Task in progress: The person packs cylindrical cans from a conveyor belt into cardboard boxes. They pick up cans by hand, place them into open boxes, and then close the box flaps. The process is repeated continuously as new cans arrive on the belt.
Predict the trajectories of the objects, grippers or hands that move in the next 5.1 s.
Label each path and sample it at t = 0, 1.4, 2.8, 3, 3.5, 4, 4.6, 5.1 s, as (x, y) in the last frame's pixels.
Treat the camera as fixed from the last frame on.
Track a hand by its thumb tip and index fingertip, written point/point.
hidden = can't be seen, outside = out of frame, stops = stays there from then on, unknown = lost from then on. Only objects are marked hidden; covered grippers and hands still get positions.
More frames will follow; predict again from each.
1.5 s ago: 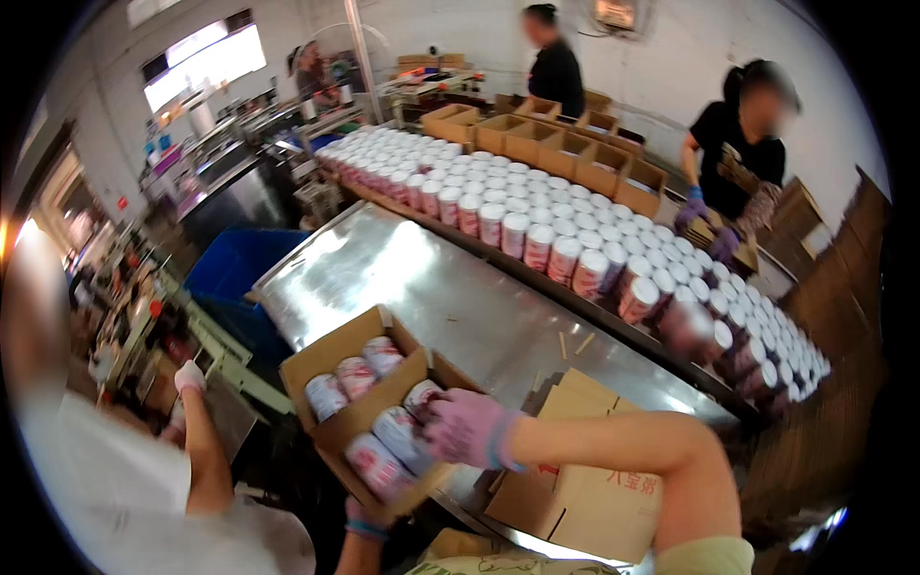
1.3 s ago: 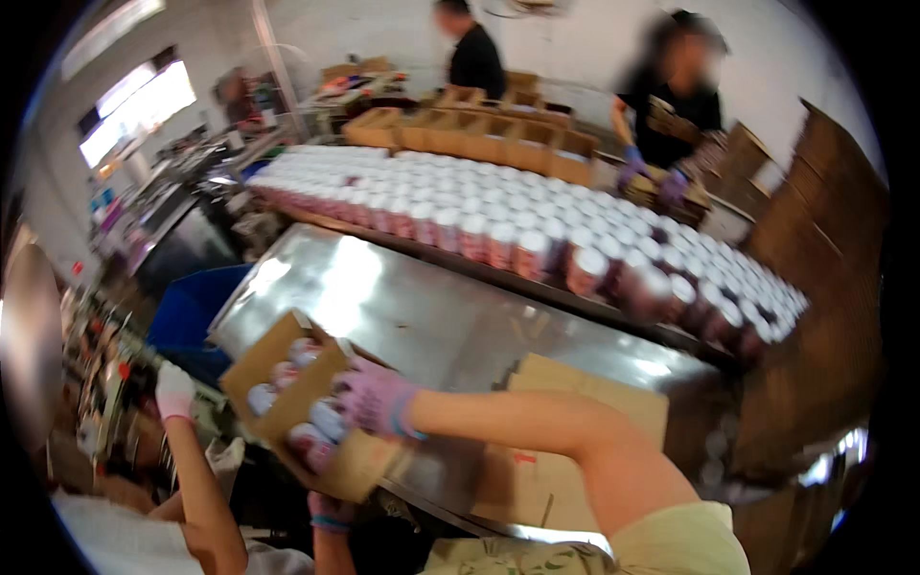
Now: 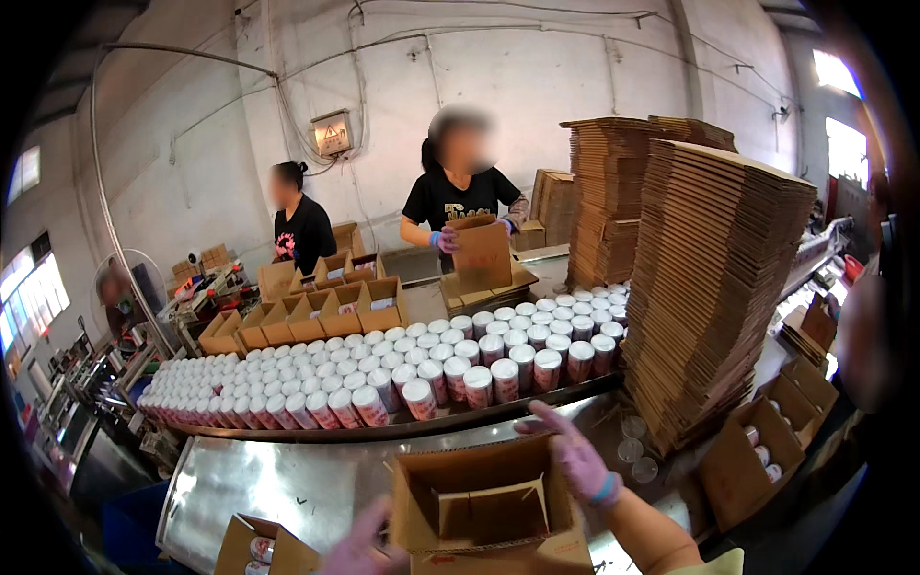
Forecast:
cardboard box with red print: (486, 510) (473, 477) (473, 477) (473, 477) (503, 574) outside outside outside
cardboard box with red print: hidden hidden hidden hidden (448, 501) (448, 501) (511, 535) (487, 501)
bunch of white-lidded cans: hidden (456, 393) (449, 433) (423, 462) (343, 540) outside outside outside
left hand: (410, 542)/(409, 514) (436, 416)/(429, 381) (446, 456)/(437, 432) (459, 502)/(460, 507) outside outside outside (415, 552)/(413, 517)
right hand: (538, 452)/(537, 408) (479, 410)/(471, 371) (474, 448)/(460, 418) (475, 502)/(461, 502) (521, 571)/(509, 558) outside/(266, 572) (569, 571)/(565, 541) (564, 458)/(549, 415)

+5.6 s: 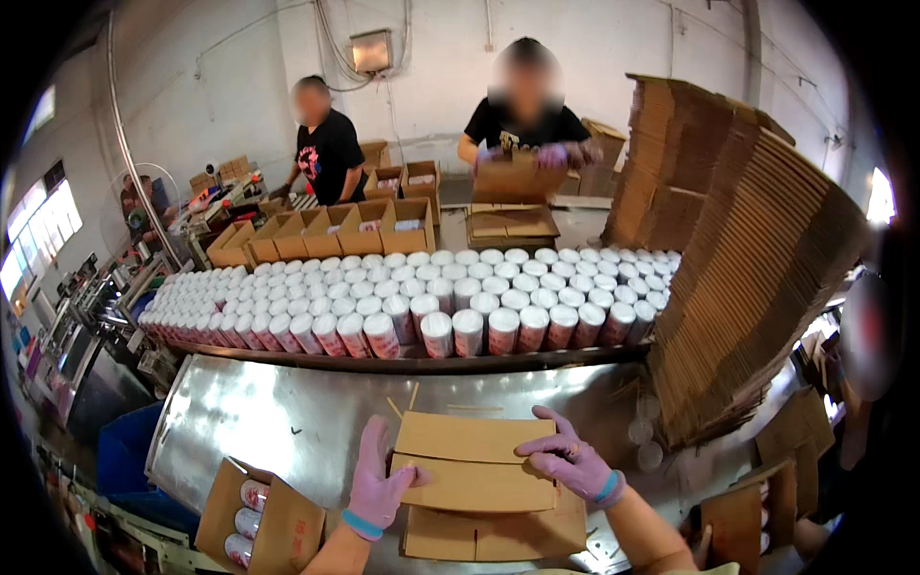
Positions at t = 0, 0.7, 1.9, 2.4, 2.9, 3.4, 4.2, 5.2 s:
cardboard box with red print: (474, 463) (483, 422) (483, 422) (483, 422) (477, 485) (432, 540) (241, 512) (241, 512)
cardboard box with red print: hidden hidden hidden hidden hidden (486, 462) (488, 495) (517, 434)
bunch of white-lidded cans: hidden (483, 329) (474, 422) hidden hidden hidden hidden hidden
bunch of white-lidded cans: hidden hidden (489, 310) (494, 341) (466, 447) (431, 552) (232, 518) (232, 518)
left hand: (410, 473)/(384, 423) (462, 358)/(453, 321) (477, 399)/(463, 398) (487, 367)/(489, 326) (449, 455)/(453, 463) (409, 573)/(410, 558) (436, 560)/(441, 522) (411, 469)/(409, 434)
right hand: (541, 466)/(526, 457) (506, 351)/(499, 301) (484, 420)/(468, 410) (512, 360)/(500, 320) (485, 486)/(488, 495) (460, 574)/(430, 567) (488, 518)/(490, 485) (518, 407)/(524, 363)

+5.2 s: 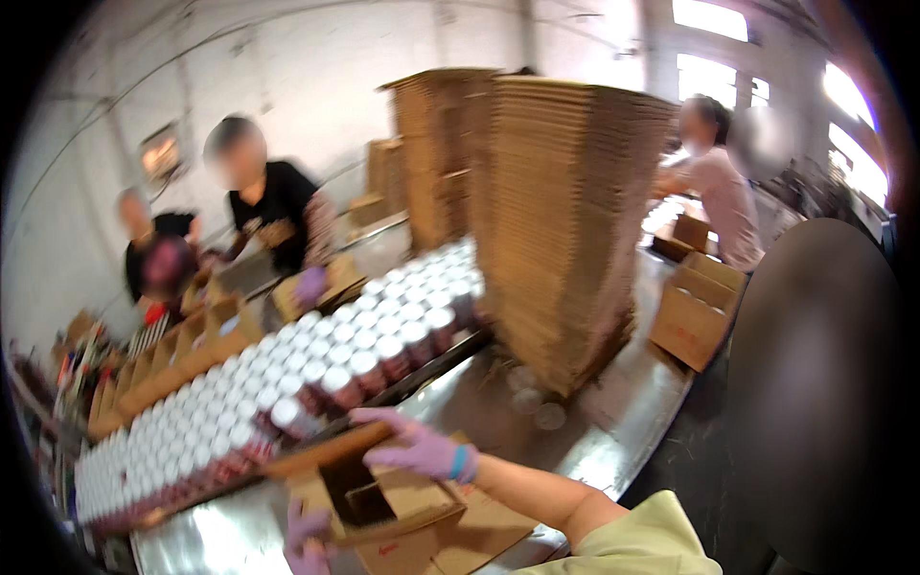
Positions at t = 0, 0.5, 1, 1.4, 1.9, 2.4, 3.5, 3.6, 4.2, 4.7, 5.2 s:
cardboard box with red print: (367, 489) (343, 496) (333, 468) (333, 468) (333, 468) (333, 468) outside outside outside stops
cardboard box with red print: hidden hidden hidden hidden hidden hidden (418, 537) (418, 537) (445, 532) (399, 501) (376, 488)
bunch of white-lidded cans: hidden hidden (330, 399) (343, 440) hidden hidden hidden hidden hidden hidden hidden
bunch of white-lidded cans: hidden hidden hidden (318, 379) (318, 376) (329, 434) outside outside outside outside hidden
left hand: (331, 549)/(314, 520) (355, 568)/(330, 539) (316, 421)/(291, 389) (343, 461)/(326, 439) (323, 402)/(301, 370) (337, 465)/(321, 437) outside outside outside/(403, 574) (382, 550)/(369, 518) (377, 548)/(329, 515)
right hand: (381, 454)/(364, 413) (456, 536)/(425, 526) (358, 404)/(331, 366) (367, 445)/(343, 415) (333, 399)/(309, 363) (360, 443)/(332, 410) outside outside (502, 503)/(496, 498) (406, 455)/(395, 403) (465, 498)/(440, 488)

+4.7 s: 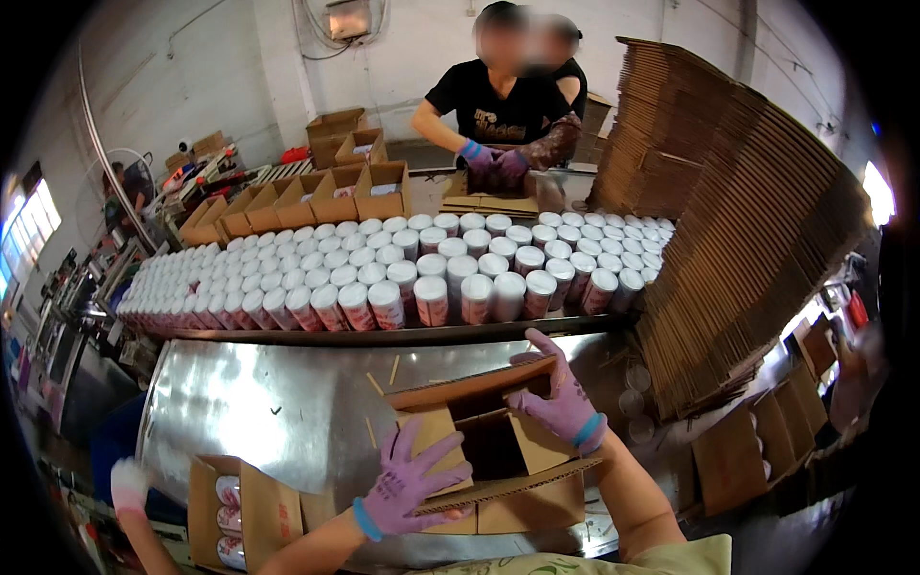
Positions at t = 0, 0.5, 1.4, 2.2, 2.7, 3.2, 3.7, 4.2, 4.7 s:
cardboard box with red print: (489, 438) (474, 416) (483, 392) (483, 392) (483, 392) (472, 477) (277, 538) (230, 511) (230, 511)
bunch of white-lidded cans: hidden hidden hidden (481, 280) (470, 359) (373, 454) (276, 534) (229, 519) (229, 519)
left hand: (436, 478)/(448, 442) (430, 473)/(398, 417) (460, 326)/(465, 287) (471, 293)/(469, 261) (465, 382)/(461, 356) (435, 488)/(444, 490) (306, 554)/(297, 539) (434, 549)/(441, 510) (420, 547)/(417, 536)
right hand: (519, 396)/(533, 339) (549, 465)/(534, 445) (491, 324)/(475, 288) (485, 296)/(486, 257) (498, 376)/(478, 353) (534, 483)/(531, 480) (322, 552)/(313, 539) (482, 487)/(483, 449) (524, 483)/(518, 465)

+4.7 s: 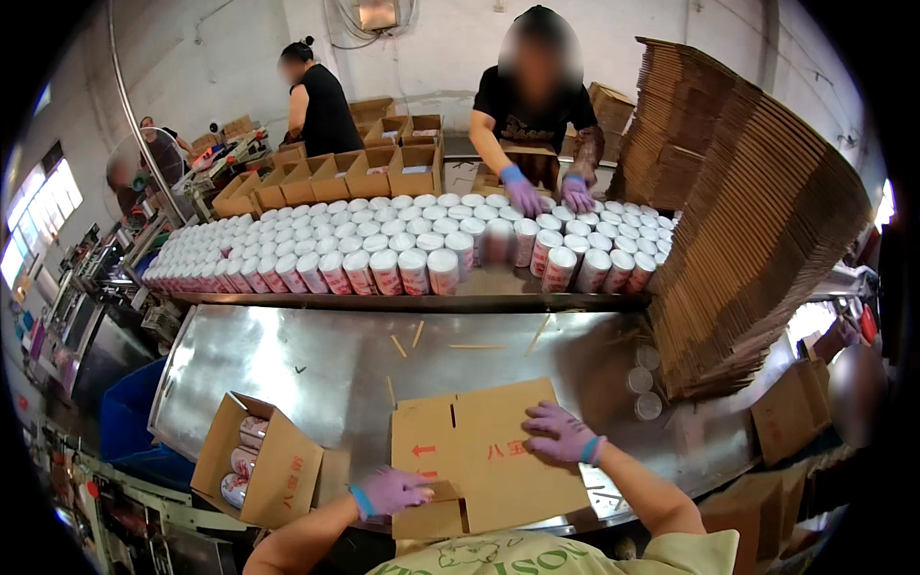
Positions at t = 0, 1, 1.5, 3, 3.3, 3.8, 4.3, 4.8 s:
cardboard box with red print: (489, 460) (449, 415) (458, 382) (458, 382) (458, 382) (496, 453) (367, 510) (257, 435)
bunch of white-lidded cans: hidden hidden hidden (427, 271) (443, 323) (406, 413) (363, 516) (235, 474)
left hand: (429, 502)/(426, 493) (412, 471)/(381, 413) (382, 370)/(368, 337) (410, 290)/(416, 259) (440, 357)/(434, 336) (454, 447)/(452, 440) (403, 531)/(420, 520) (408, 558)/(394, 529)
right hand: (533, 444)/(528, 427) (521, 449)/(507, 430) (461, 337)/(445, 298) (440, 296)/(427, 258) (464, 354)/(455, 330) (532, 443)/(525, 452) (404, 519)/(392, 511) (324, 489)/(304, 461)

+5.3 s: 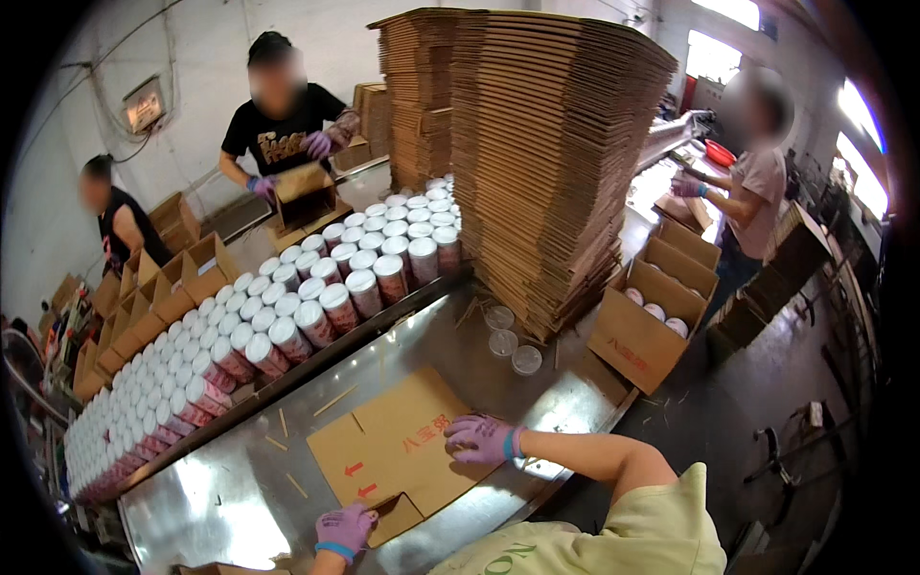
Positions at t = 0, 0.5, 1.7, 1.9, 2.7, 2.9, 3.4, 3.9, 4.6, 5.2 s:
cardboard box with red print: (405, 453) (353, 469) (370, 471) (348, 429) (348, 429) (348, 429) (348, 429) (348, 429) (389, 525) outside
bunch of white-lidded cans: hidden hidden (282, 337) (282, 337) (354, 410) hidden hidden hidden hidden hidden
bunch of white-lidded cans: hidden hidden hidden hidden hidden hidden (332, 330) (348, 409) (384, 523) outside
left hand: (375, 521)/(362, 510) (366, 537)/(332, 496) (336, 527)/(327, 512) (281, 395)/(254, 362) (348, 422)/(344, 419) (351, 414)/(352, 436) (318, 342)/(312, 315) (375, 429)/(377, 444) (386, 574)/(392, 566) outside
right hand: (457, 457)/(450, 445) (359, 420)/(344, 360) (459, 492)/(424, 498) (368, 400)/(337, 389) (358, 411)/(350, 410) (362, 419)/(366, 430) (354, 338)/(317, 309) (380, 439)/(374, 447) (443, 559)/(406, 565) (389, 533)/(344, 502)

